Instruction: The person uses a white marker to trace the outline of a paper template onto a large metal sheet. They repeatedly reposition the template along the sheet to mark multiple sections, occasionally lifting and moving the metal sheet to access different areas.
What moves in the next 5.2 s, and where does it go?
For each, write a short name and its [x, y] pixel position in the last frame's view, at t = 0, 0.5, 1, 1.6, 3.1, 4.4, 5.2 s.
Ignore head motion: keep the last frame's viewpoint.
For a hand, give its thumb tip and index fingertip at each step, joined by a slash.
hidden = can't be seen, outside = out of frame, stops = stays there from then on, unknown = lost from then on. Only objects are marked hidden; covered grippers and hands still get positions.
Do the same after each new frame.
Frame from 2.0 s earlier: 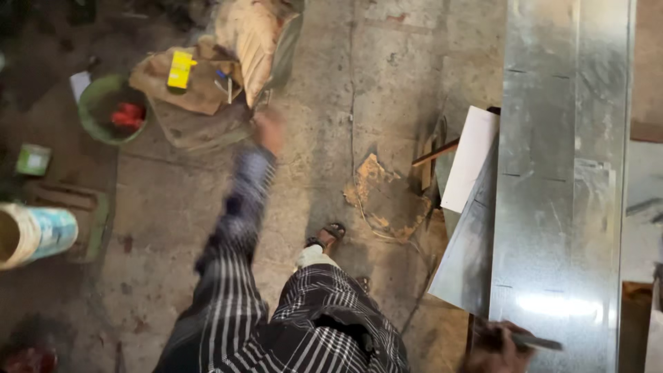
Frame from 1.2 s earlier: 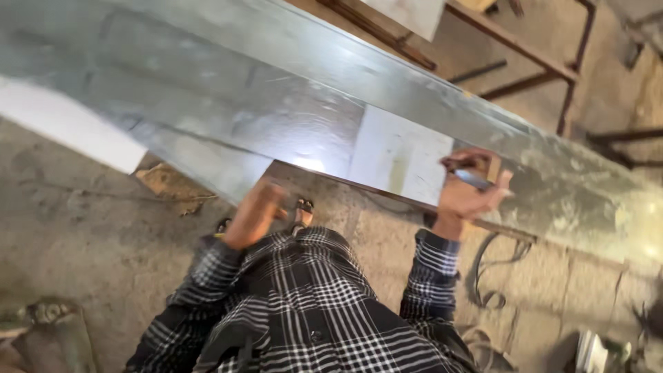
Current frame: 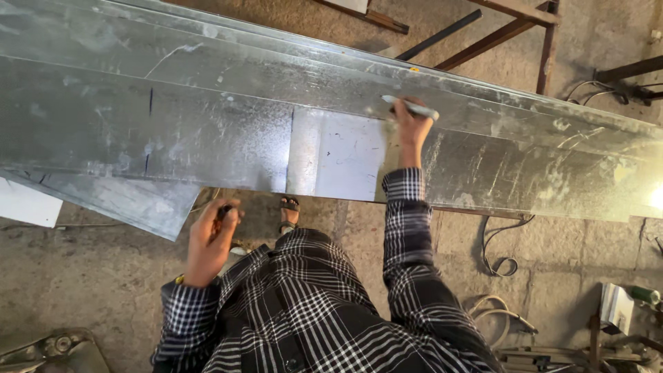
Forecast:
pale rectangular template: [340, 154] [332, 146] [324, 141] [324, 142] [324, 134] [335, 136] [336, 131]
white marker: [411, 107] [420, 137] [422, 142] [421, 134] [417, 183] [487, 319] [433, 118]
left hand: [232, 213]/[238, 210] [350, 174]/[357, 134] [341, 169]/[352, 129] [342, 167]/[353, 130] [339, 157]/[354, 123] [350, 137]/[353, 121] [361, 135]/[364, 119]
right hand: [397, 101]/[400, 100] [410, 132]/[414, 129] [408, 138]/[412, 135] [411, 128]/[412, 132] [405, 176]/[409, 172] [442, 291]/[440, 288] [426, 116]/[426, 112]

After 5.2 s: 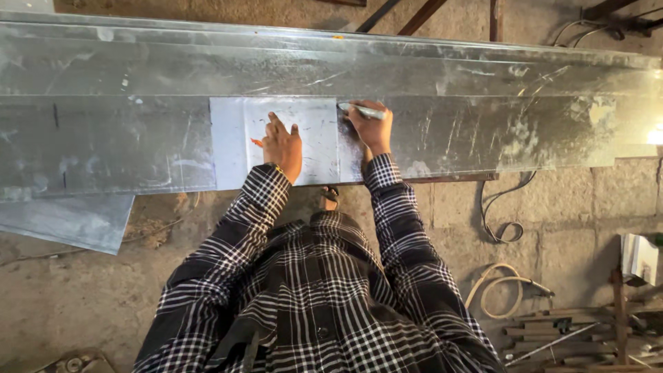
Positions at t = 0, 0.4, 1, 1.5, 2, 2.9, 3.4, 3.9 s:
pale rectangular template: [275, 141] [275, 139] [276, 138] [275, 137] [276, 137] [326, 146] [323, 145] [320, 141]
white marker: [362, 110] [361, 109] [366, 160] [364, 175] [364, 176] [389, 178] stops
left hand: [290, 142]/[292, 124] [290, 140]/[292, 122] [290, 141]/[293, 120] [290, 138]/[293, 119] [290, 140]/[293, 117] [331, 164]/[324, 138] [269, 204]/[263, 172] [266, 194]/[266, 164]
right hand: [353, 109]/[353, 105] [348, 105]/[350, 101] [356, 156]/[358, 151] [351, 175]/[355, 168] [352, 175]/[354, 167] [375, 191]/[378, 164] [377, 184]/[381, 158] [377, 185]/[378, 159]

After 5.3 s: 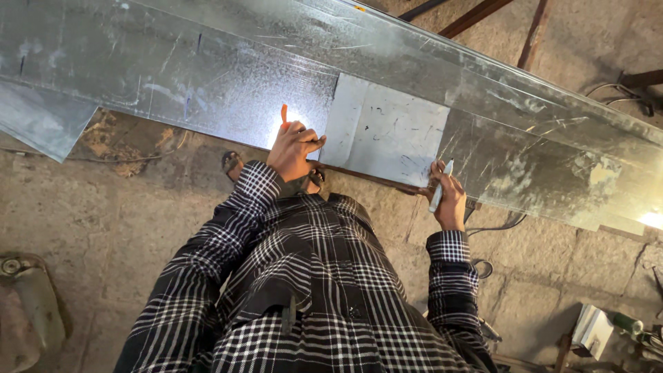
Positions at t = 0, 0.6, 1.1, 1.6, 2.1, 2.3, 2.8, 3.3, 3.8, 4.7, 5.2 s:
pale rectangular template: [384, 130] [383, 129] [383, 129] [366, 127] [363, 122] [361, 121] [360, 118] [361, 117] [418, 187] stops
white marker: [440, 185] [440, 185] [442, 186] [471, 127] [465, 119] [464, 135] [451, 175] [456, 181] [460, 187] [171, 214] hidden
left hand: [319, 166]/[325, 140] [318, 167]/[324, 140] [318, 168]/[323, 140] [372, 142]/[383, 115] [378, 157]/[393, 117] [376, 156]/[390, 115] [375, 148]/[390, 115] [376, 153]/[390, 115] [366, 160]/[386, 123] [150, 241]/[141, 189] outside
right hand: [420, 188]/[433, 166] [421, 189]/[434, 173] [422, 191]/[434, 168] [458, 120]/[463, 116] [454, 115]/[458, 112] [451, 132]/[455, 127] [441, 167]/[445, 162] [448, 172]/[451, 167] [455, 186]/[452, 178] [145, 231]/[148, 221] [17, 177]/[3, 146]

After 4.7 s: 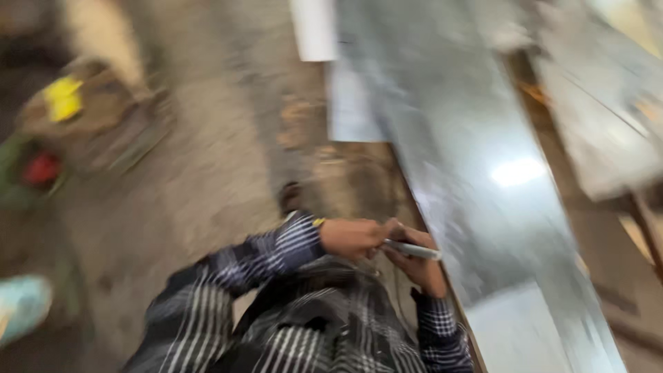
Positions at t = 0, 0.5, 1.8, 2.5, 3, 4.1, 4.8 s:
pale rectangular template: [515, 334] [515, 334] [515, 334] [515, 334] [515, 334] [577, 309] [583, 308]
white marker: hidden hidden outside [438, 111] [616, 302] outside outside
left hand: [373, 254]/[397, 215] [208, 143]/[206, 127] [290, 97]/[287, 86] outside [480, 173]/[496, 168] [604, 343]/[640, 336] [608, 333]/[643, 334]
right hand: [382, 246]/[388, 241] [316, 148]/[324, 126] outside [450, 118]/[423, 120] [629, 319]/[622, 291] outside outside

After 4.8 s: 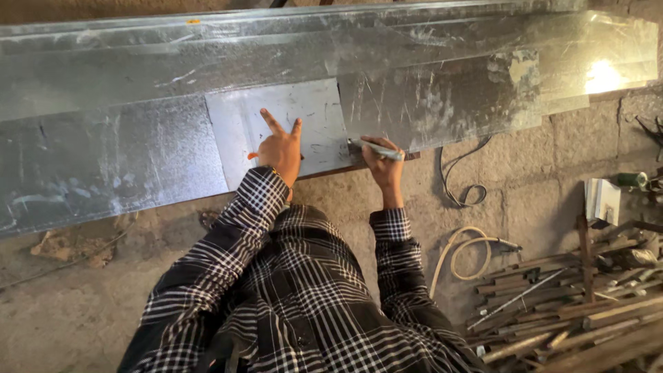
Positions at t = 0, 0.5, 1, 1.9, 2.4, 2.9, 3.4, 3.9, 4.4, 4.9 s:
pale rectangular template: [279, 132] [277, 134] [266, 136] [239, 151] [147, 170] [252, 149] [261, 149] [257, 143] [255, 142] [251, 138]
long galvanized metal sheet: [212, 144] [212, 144] [212, 144] [172, 164] [145, 172] [192, 145] stops
white marker: [378, 149] [375, 158] [384, 158] [335, 183] [296, 179] [316, 179] [325, 176] [331, 169] [329, 170] [326, 166]
left hand: [278, 149]/[298, 115] [289, 169]/[298, 120] [280, 160]/[266, 135] [117, 228]/[121, 229] [89, 212]/[49, 198] [243, 185]/[227, 153] [197, 214]/[198, 180] [206, 208]/[180, 161] [200, 205]/[172, 158] [198, 207]/[171, 159]
right hand: [367, 146]/[366, 139] [364, 154]/[364, 146] [368, 156]/[372, 142] [341, 180]/[324, 167] [285, 184]/[282, 158] [307, 198]/[305, 171] [321, 189]/[317, 170] [321, 185]/[321, 164] [317, 184]/[319, 164] [322, 174]/[316, 160]

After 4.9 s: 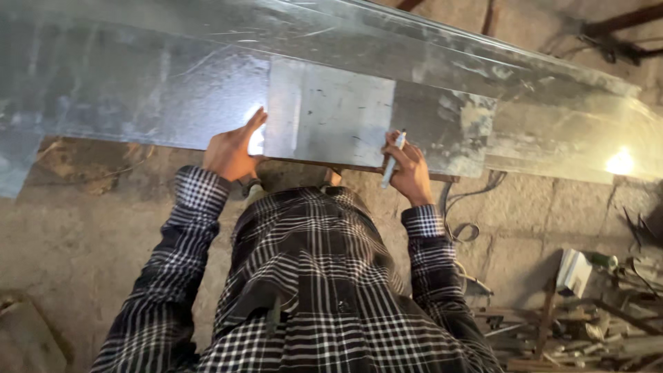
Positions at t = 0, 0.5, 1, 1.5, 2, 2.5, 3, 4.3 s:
pale rectangular template: [329, 112] [327, 115] [322, 117] [320, 113] [322, 111] [322, 112] [323, 111] [347, 127]
white marker: [393, 159] [395, 163] [417, 104] [415, 98] [420, 142] [409, 159] [411, 161] [405, 174]
left hand: [264, 160]/[261, 107] [268, 161]/[267, 111] [341, 147]/[349, 112] [341, 144]/[347, 109] [342, 142]/[349, 107] [336, 135]/[350, 107] [338, 137]/[351, 108] [308, 166]/[310, 121]
right hand: [385, 165]/[387, 151] [386, 169]/[392, 149] [405, 97]/[407, 93] [403, 91]/[406, 86] [407, 134]/[406, 131] [398, 151]/[400, 148] [399, 153]/[403, 148] [394, 177]/[401, 161]

